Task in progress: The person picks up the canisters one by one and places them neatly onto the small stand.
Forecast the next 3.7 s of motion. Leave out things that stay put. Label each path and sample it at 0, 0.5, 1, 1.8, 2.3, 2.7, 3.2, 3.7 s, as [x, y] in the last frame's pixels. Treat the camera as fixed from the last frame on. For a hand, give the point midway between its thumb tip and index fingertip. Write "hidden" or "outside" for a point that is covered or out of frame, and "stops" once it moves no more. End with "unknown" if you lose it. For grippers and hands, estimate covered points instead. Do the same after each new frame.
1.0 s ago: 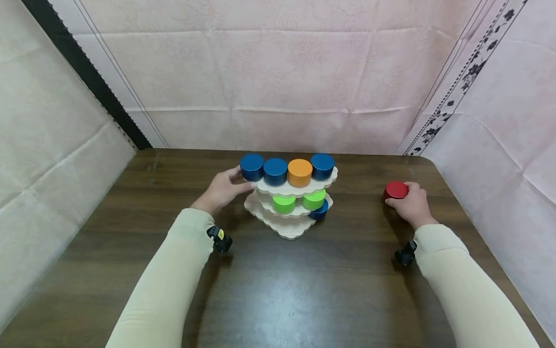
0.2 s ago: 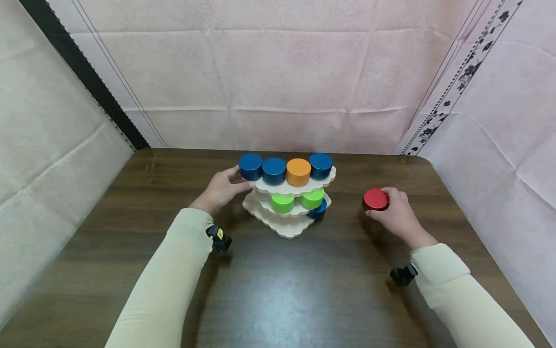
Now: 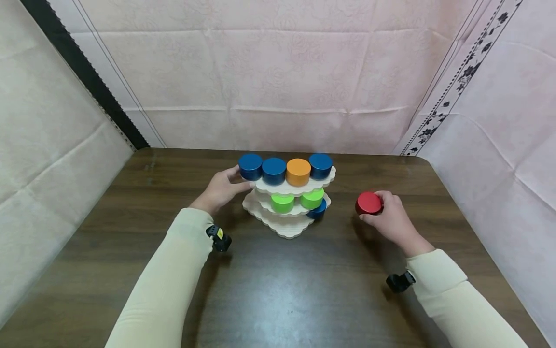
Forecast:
red canister: [369, 204] [342, 222] [321, 228] [302, 231] [299, 229] stops
right hand: [366, 207] [341, 224] [318, 231] [300, 234] [296, 232] stops

